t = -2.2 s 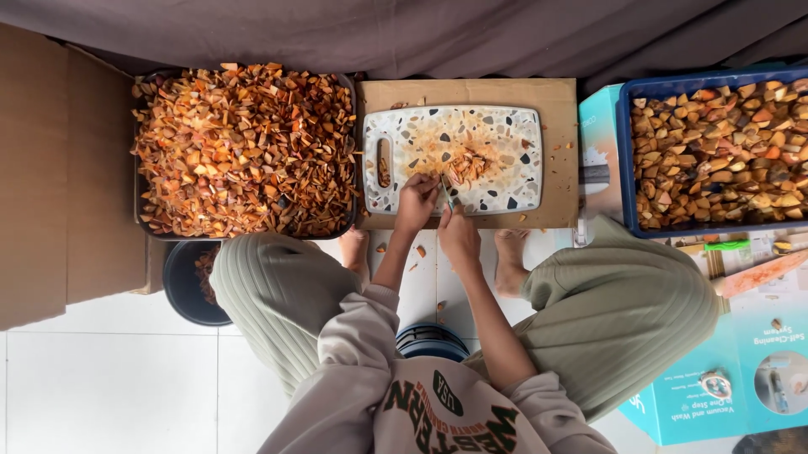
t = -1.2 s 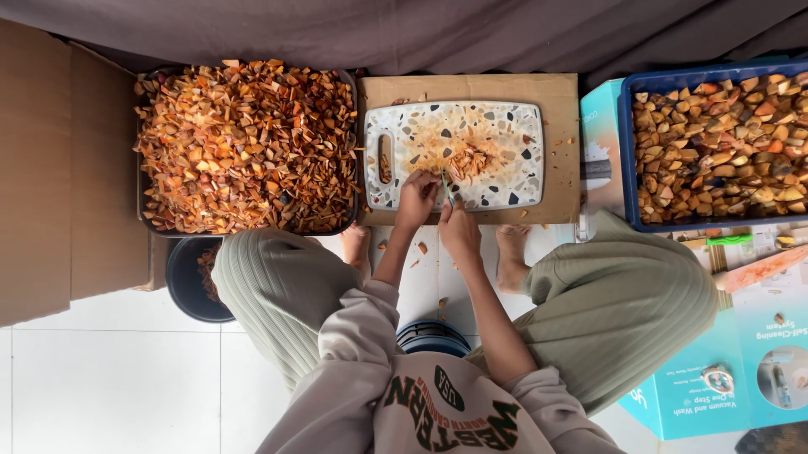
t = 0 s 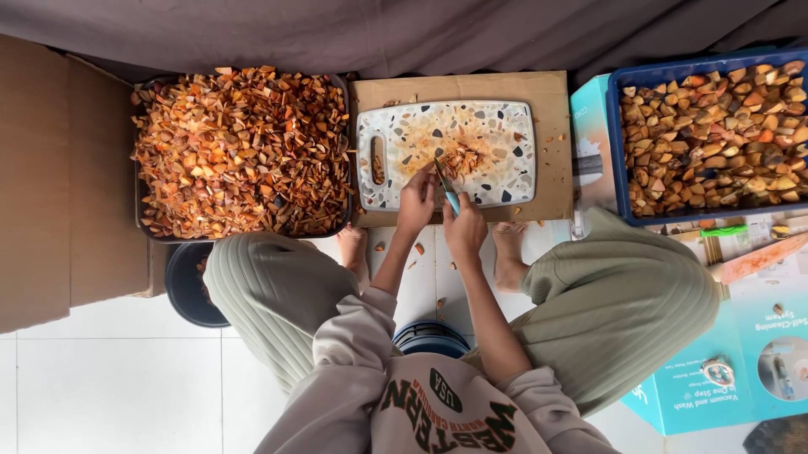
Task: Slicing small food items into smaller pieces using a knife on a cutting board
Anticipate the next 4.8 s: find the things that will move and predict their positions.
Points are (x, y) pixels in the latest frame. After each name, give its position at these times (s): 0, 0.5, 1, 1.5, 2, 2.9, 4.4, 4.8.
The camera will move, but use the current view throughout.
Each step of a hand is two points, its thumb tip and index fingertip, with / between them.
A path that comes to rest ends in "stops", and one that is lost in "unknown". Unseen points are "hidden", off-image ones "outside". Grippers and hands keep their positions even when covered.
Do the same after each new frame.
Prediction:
small knife with light blue handle: (447, 188) (468, 193) (525, 189) (517, 187) (515, 187) (486, 195) (477, 195) (506, 188)
handful of thin orange-brown nut slices: (461, 159) (461, 159) (474, 156) (476, 153) (473, 156) (347, 125) hidden hidden
left hand: (431, 182)/(435, 165) (455, 166)/(434, 143) (483, 171)/(494, 142) (491, 158)/(484, 153) (488, 153)/(477, 156) (343, 102)/(347, 116) (159, 218)/(136, 231) (425, 176)/(398, 139)
right hand: (445, 202)/(457, 204) (460, 204)/(472, 208) (512, 193)/(515, 204) (507, 190)/(510, 198) (504, 190)/(507, 197) (478, 193)/(482, 200) (467, 197)/(471, 206) (498, 191)/(494, 202)

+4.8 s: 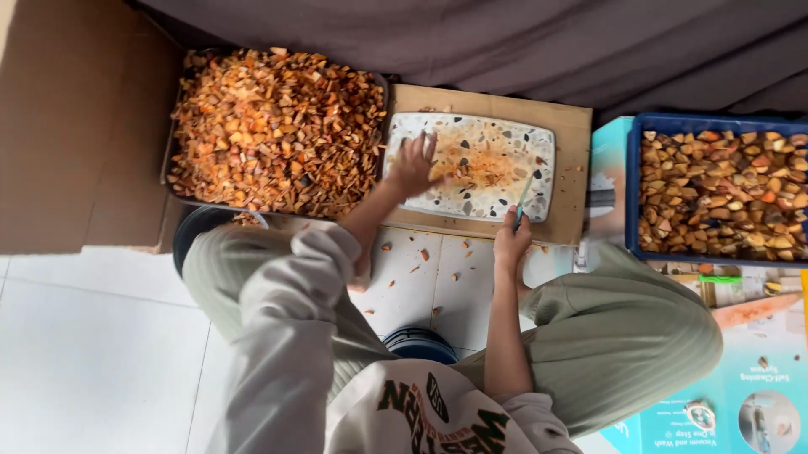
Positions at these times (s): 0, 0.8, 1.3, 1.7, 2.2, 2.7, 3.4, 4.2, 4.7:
small knife with light blue handle: (521, 206) (526, 200) (525, 199) (525, 202) (522, 200) (499, 199) (465, 190) (471, 196) (474, 194)
small bunch of leftover nut shavings: (472, 168) (505, 161) (506, 152) (504, 155) (496, 139) (340, 131) hidden hidden hidden
few orange-brown nut chunks: hidden hidden hidden hidden hidden hidden hidden (244, 111) (234, 89)
left hand: (447, 181)/(428, 142) (506, 190)/(501, 168) (511, 168)/(504, 165) (504, 169)/(499, 168) (508, 144)/(498, 158) (355, 121)/(355, 134) (203, 231)/(205, 231) (257, 119)/(244, 99) (244, 91)/(248, 88)
right hand: (513, 208)/(507, 218) (517, 202)/(511, 213) (516, 203)/(510, 214) (517, 203)/(510, 216) (514, 204)/(508, 216) (491, 202)/(489, 212) (457, 199)/(455, 210) (464, 204)/(460, 215) (468, 201)/(462, 215)

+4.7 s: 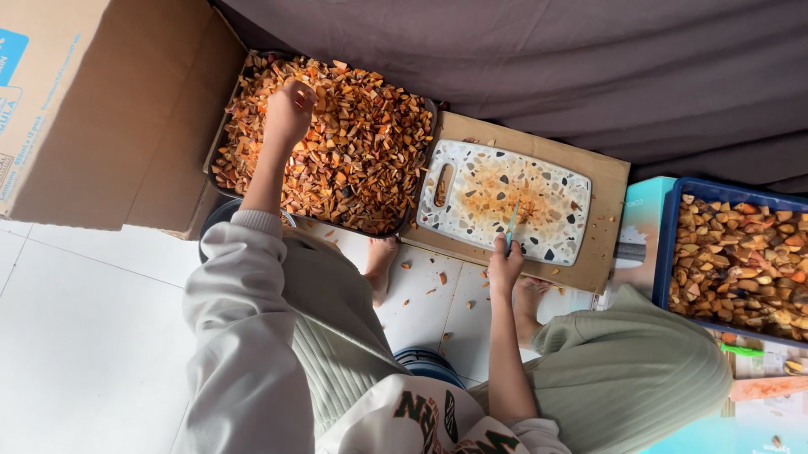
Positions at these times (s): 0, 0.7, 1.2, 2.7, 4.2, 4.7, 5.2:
few orange-brown nut chunks: (300, 96) (477, 172) (484, 203) (490, 208) stops
left hand: (309, 99)/(314, 97) (485, 182)/(488, 175) (480, 218)/(483, 196) (495, 214)/(501, 204) (494, 214)/(498, 212) stops

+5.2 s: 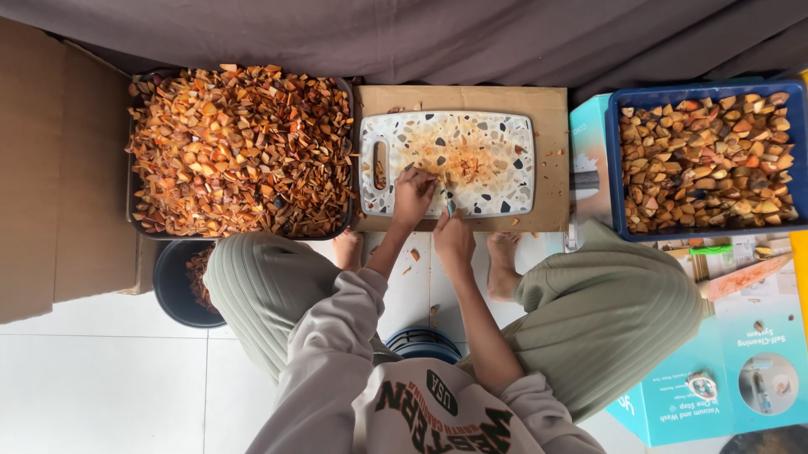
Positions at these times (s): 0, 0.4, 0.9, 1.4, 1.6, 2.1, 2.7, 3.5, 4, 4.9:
left hand: (435, 183)/(437, 178) (435, 184)/(435, 180) (433, 183)/(434, 177) (421, 196)/(421, 183) (431, 193)/(428, 183) (440, 189)/(441, 183) stops

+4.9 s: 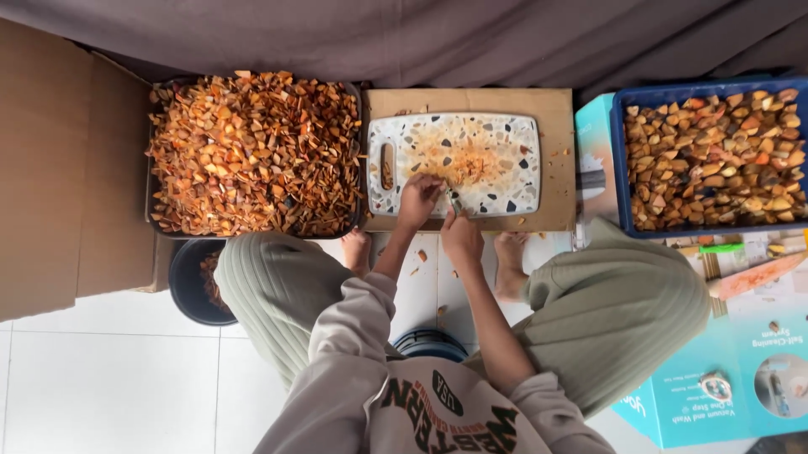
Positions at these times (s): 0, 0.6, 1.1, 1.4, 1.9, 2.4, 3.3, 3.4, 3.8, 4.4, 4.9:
few orange-brown nut chunks: (438, 188) (438, 182) (436, 185) (437, 186) (418, 185) (426, 185) (439, 184) (439, 183) (439, 185) (432, 179) hidden
left hand: (445, 187)/(442, 184) (443, 189)/(444, 187) (442, 187)/(446, 182) (442, 185)/(445, 182) (419, 193)/(427, 173) (427, 194)/(429, 187) (441, 185)/(441, 184) (442, 185)/(442, 184) (441, 187)/(443, 186) (435, 184)/(438, 175) (340, 188)/(314, 166)

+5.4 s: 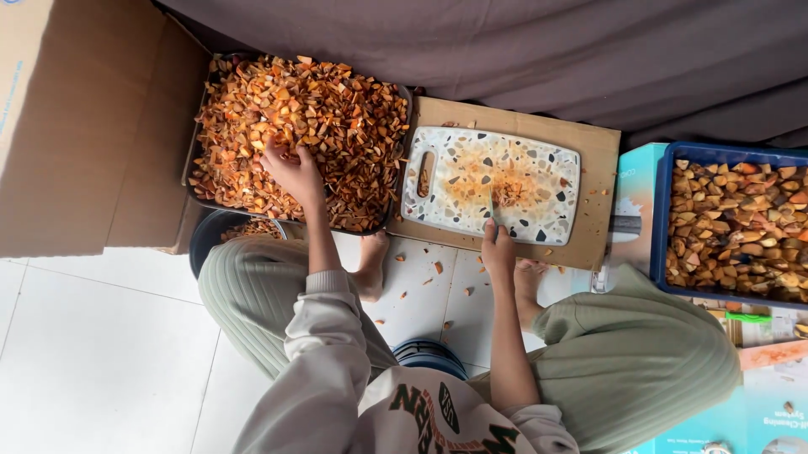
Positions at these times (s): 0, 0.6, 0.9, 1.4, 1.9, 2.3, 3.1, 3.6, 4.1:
few orange-brown nut chunks: hidden (281, 138) (286, 132) (282, 131) (276, 133) (455, 174) (486, 195) stops
left hand: (296, 148)/(277, 140) (289, 138)/(283, 135) (288, 134)/(285, 126) (284, 133)/(289, 132) (284, 138)/(281, 130) (459, 181)/(464, 165) (487, 203)/(490, 192) stops

